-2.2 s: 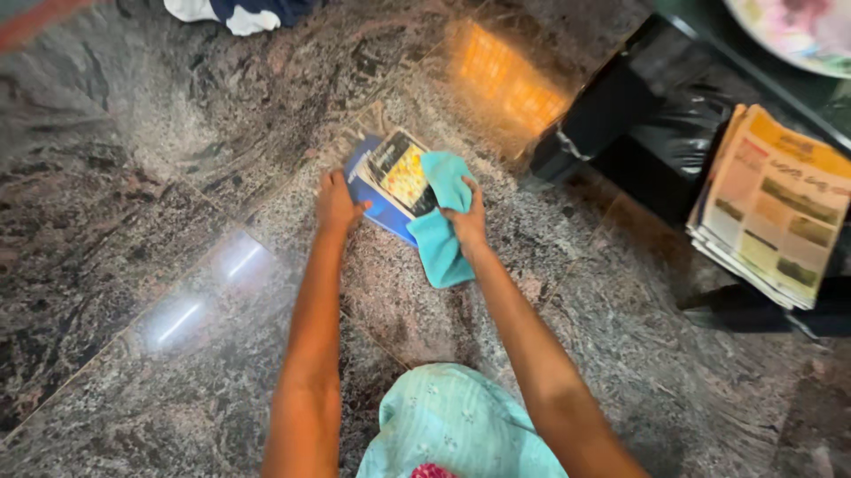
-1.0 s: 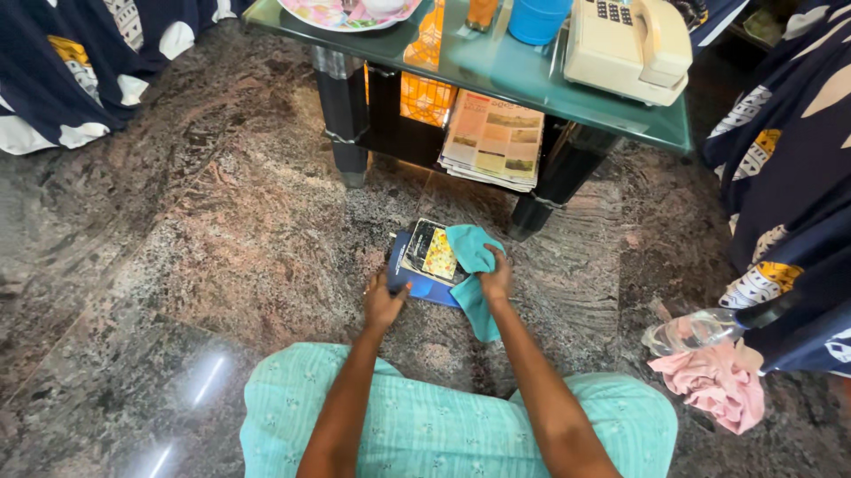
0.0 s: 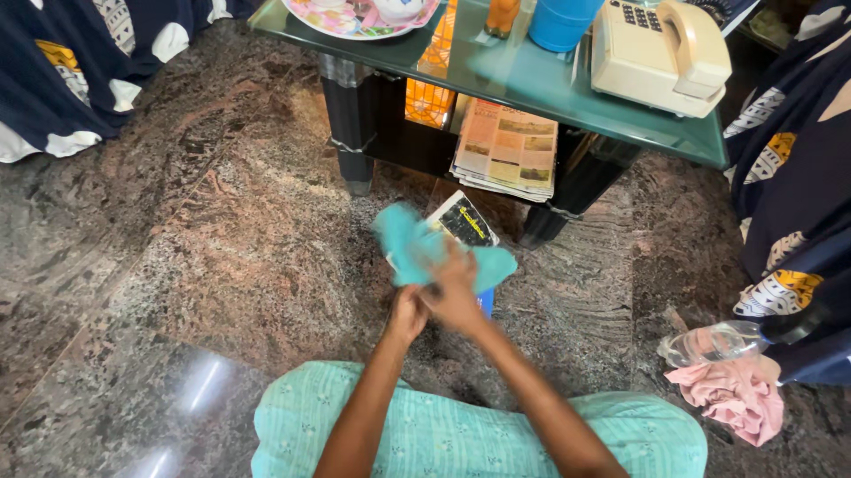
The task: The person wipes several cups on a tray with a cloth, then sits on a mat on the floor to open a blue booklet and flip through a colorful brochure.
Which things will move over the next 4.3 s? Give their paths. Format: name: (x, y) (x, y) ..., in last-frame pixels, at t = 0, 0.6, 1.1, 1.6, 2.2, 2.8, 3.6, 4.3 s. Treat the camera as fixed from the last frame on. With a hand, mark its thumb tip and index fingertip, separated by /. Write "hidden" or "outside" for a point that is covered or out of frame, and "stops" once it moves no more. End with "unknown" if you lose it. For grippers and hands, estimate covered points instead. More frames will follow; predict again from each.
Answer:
teal cleaning cloth: (432, 252) (487, 242) (494, 249) (470, 343) (508, 297) (493, 303) (476, 283) (507, 259)
black and yellow paperback book: (452, 236) (436, 242) (444, 269) (409, 257) (485, 159) (508, 150) stops
blue 2026 diary: (476, 300) (476, 300) (476, 300) (476, 300) (476, 300) (462, 279) (471, 270) (499, 250)
left hand: (408, 274)/(425, 262) (411, 272)/(425, 257) (428, 269)/(410, 244) (396, 263)/(386, 250) (459, 184)/(447, 164) (401, 259)/(373, 257) (421, 274)/(415, 262) (394, 266)/(401, 253)
right hand: (418, 289)/(414, 245) (489, 241)/(473, 232) (469, 248)/(470, 239) (432, 298)/(438, 285) (480, 268)/(499, 261) (479, 279)/(493, 272) (441, 273)/(433, 257) (517, 231)/(515, 211)

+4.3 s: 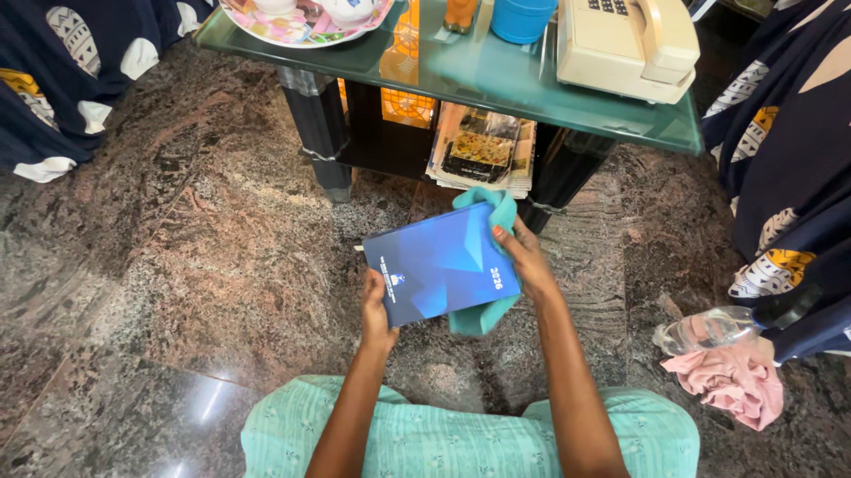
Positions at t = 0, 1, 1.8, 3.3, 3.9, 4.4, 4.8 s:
teal cleaning cloth: (489, 259) (479, 233) (435, 254) (735, 454) (690, 477) (614, 344) (701, 385)
blue 2026 diary: (441, 266) (424, 261) (369, 228) (663, 346) (659, 336) (663, 345) (715, 392)
left hand: (375, 273)/(383, 258) (412, 290)/(410, 277) (379, 257)/(385, 241) (452, 239)/(428, 222) (465, 264)/(501, 240) (493, 312)/(490, 259) (447, 262)/(446, 248)
right hand: (496, 230)/(495, 209) (495, 231)/(512, 205) (450, 248)/(461, 216) (506, 234)/(505, 210) (514, 244)/(512, 221) (530, 253)/(511, 236) (565, 217)/(556, 202)

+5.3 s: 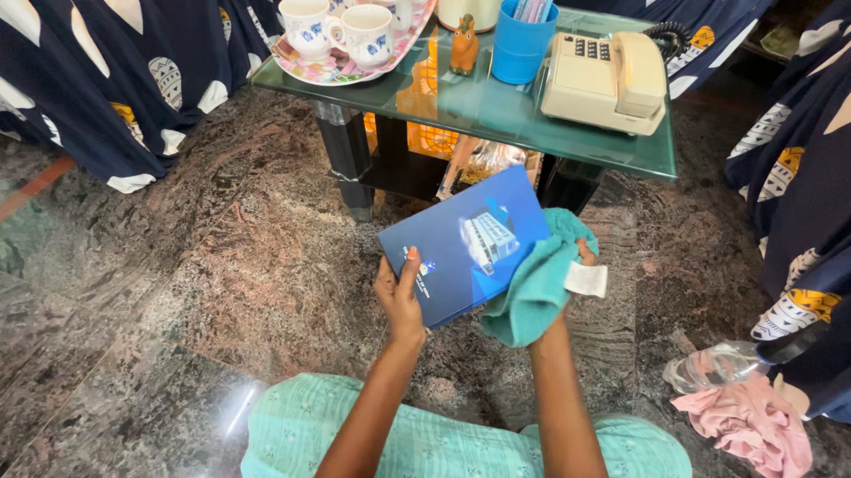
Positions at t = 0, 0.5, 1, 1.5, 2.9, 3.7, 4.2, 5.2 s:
teal cleaning cloth: (539, 281) (472, 266) (454, 318) stops
blue 2026 diary: (467, 247) (437, 226) (441, 227) (478, 249) (478, 248) (478, 251) (475, 247) (489, 258)
light blue pen: hidden hidden hidden hidden (455, 272) (455, 272) (461, 242) (435, 238)
left hand: (413, 253)/(417, 249) (384, 268)/(382, 258) (416, 287)/(398, 263) (478, 269)/(467, 230) (422, 206)/(423, 197) (429, 246)/(412, 237) (452, 265)/(436, 253) (475, 270)/(453, 258)
right hand: (579, 243)/(552, 229) (512, 257)/(493, 254) (481, 253)/(470, 237) (492, 260)/(479, 247) (507, 254)/(477, 243) (519, 253)/(491, 240) (520, 258)/(493, 245) (498, 255)/(479, 244)

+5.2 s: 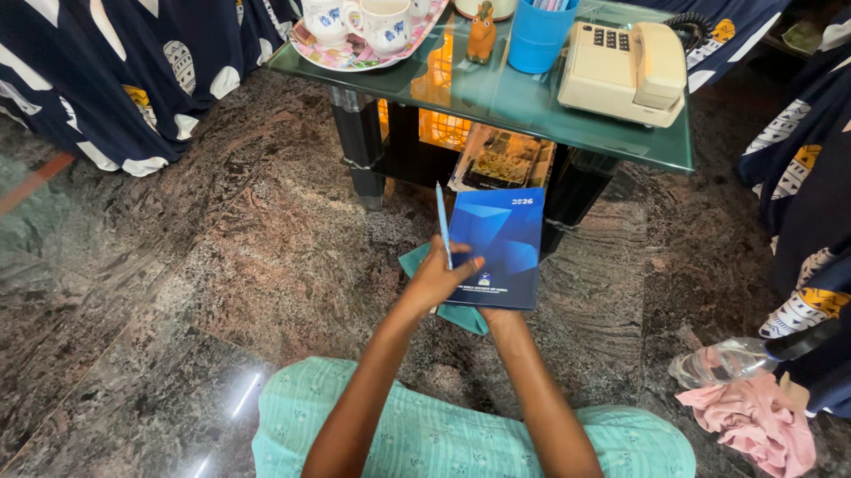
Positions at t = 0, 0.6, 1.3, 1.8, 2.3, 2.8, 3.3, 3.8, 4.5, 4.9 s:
blue 2026 diary: (495, 248) (478, 239) (444, 235) (429, 231) (418, 240) (408, 233) (406, 223) (413, 137) stops
light blue pen: (443, 226) (407, 228) (413, 244) (517, 185) outside hidden hidden hidden hidden hidden
left hand: (481, 259)/(458, 247) (442, 256)/(430, 246) (418, 271)/(419, 258) (404, 258)/(390, 240) (391, 267)/(381, 248) (380, 263)/(371, 246) (380, 258)/(373, 235) (380, 259)/(381, 245) (386, 265)/(386, 253) (390, 267)/(389, 256)
right hand: (503, 246)/(484, 235) (539, 230)/(504, 227) (444, 269)/(419, 249) (525, 174)/(537, 163) outside (495, 171)/(495, 167) (438, 276)/(402, 245) (445, 163)/(427, 146) (434, 219)/(424, 195) (467, 239)/(470, 218)

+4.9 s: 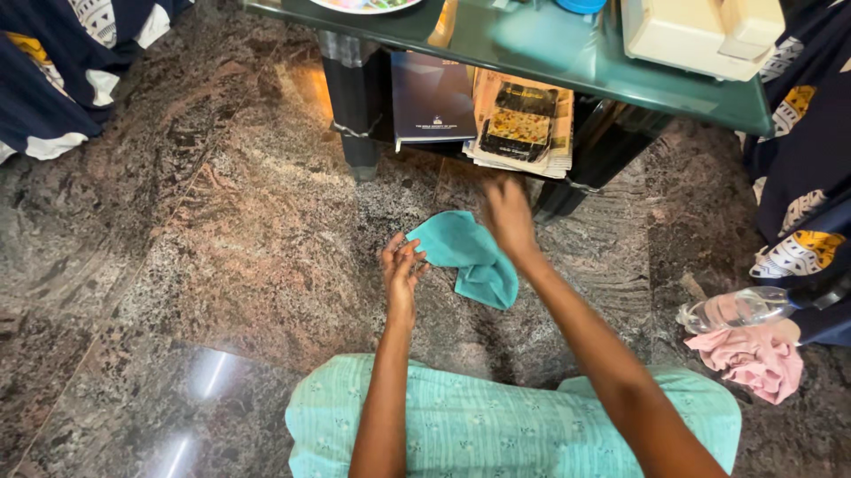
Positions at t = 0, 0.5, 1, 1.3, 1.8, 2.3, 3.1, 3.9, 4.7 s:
teal cleaning cloth: (469, 256) (469, 256) (469, 256) (472, 265) (478, 230) (398, 245) (412, 214) (467, 260) (426, 217)
black and yellow paperback book: (520, 122) (521, 123) (446, 226) (408, 245) (411, 240) (445, 233) (426, 270) (405, 237) (411, 239)
left hand: (406, 250)/(400, 236) (410, 253)/(405, 240) (412, 254)/(426, 239) (409, 266)/(385, 247) (419, 271)/(392, 243) (424, 273)/(414, 251) (420, 265)/(411, 240) (403, 262)/(377, 231) (405, 270)/(417, 247)
right hand: (483, 209)/(486, 186) (524, 172)/(517, 139) (491, 244)/(470, 238) (473, 281)/(475, 239) (503, 259)/(496, 246) (396, 258)/(422, 241) (435, 269)/(445, 248) (464, 250)/(461, 230) (423, 237)/(417, 199)

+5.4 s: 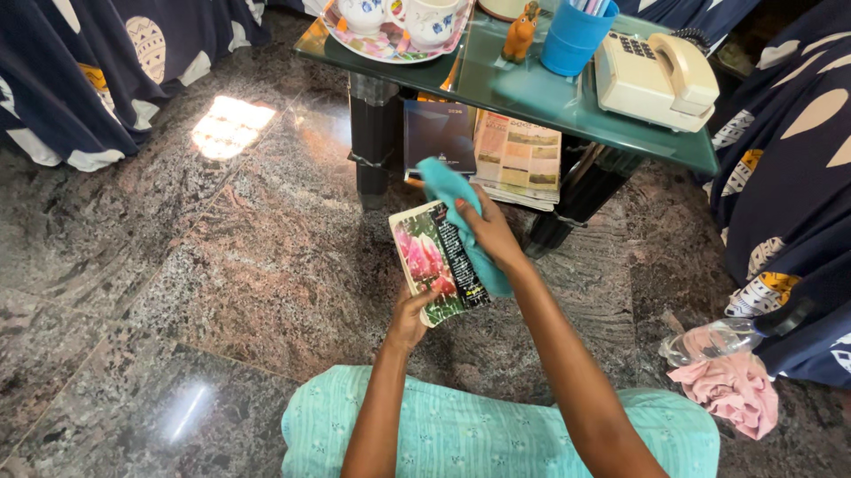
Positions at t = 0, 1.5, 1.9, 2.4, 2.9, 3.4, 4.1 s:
teal cleaning cloth: (463, 219) (489, 282) stops
black and yellow paperback book: (439, 262) (427, 238) (456, 181) (435, 139) (433, 133) (437, 129) (439, 128)
left hand: (436, 287)/(435, 260) (426, 263)/(416, 245) (436, 241)/(429, 223) (408, 248)/(405, 233) (406, 242)/(402, 229) stops
right hand: (459, 202)/(459, 185) (449, 262)/(463, 244) (476, 211)/(482, 191) (443, 167)/(424, 146) (429, 175)/(428, 141) (423, 167)/(437, 137) (436, 159)/(445, 151)

